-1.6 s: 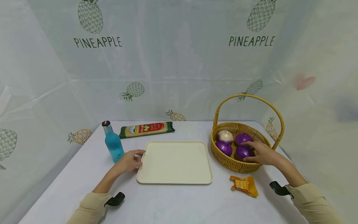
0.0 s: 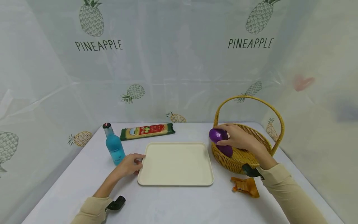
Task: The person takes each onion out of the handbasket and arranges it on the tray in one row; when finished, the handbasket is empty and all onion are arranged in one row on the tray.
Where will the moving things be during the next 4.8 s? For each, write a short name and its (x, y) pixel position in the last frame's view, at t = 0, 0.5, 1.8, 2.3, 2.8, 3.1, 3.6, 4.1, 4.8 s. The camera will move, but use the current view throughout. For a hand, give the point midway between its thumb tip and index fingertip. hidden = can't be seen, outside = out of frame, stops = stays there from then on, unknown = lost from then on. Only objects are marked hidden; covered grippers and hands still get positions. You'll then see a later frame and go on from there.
purple onion: (218, 135) (189, 140) (152, 146) stops
right hand: (218, 137) (187, 142) (149, 147) (155, 145) (199, 148) (218, 145) (227, 147) (228, 148) (228, 151)

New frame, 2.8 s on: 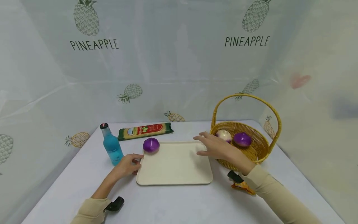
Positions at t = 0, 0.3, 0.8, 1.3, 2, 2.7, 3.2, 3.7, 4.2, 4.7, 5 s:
purple onion: (222, 147) (222, 147) (222, 147) (222, 147) (223, 147) (224, 137) (213, 131) (188, 136) (170, 143) stops
right hand: (197, 147) (216, 143) (225, 145) (226, 147) (226, 149) (228, 137) (215, 132) (189, 138) (170, 145) (167, 146) (167, 146)

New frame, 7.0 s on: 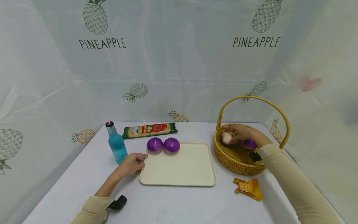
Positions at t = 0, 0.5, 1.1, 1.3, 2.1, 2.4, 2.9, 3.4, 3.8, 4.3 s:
white and purple onion: (228, 138) (228, 138) (232, 133) (231, 132) (200, 137) (193, 141) (189, 145) stops
right hand: (229, 138) (229, 138) (233, 133) (231, 133) (200, 137) (193, 143) (188, 146) (187, 145) (195, 138) (224, 134)

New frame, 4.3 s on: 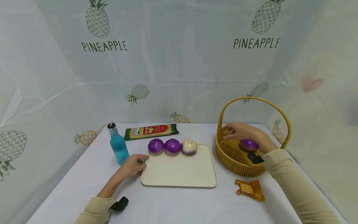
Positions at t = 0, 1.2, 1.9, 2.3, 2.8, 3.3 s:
purple onion: (249, 144) (248, 143) (246, 139) (240, 132) (220, 134) (209, 136)
right hand: (225, 135) (249, 143) (246, 139) (239, 133) (220, 135) (208, 138)

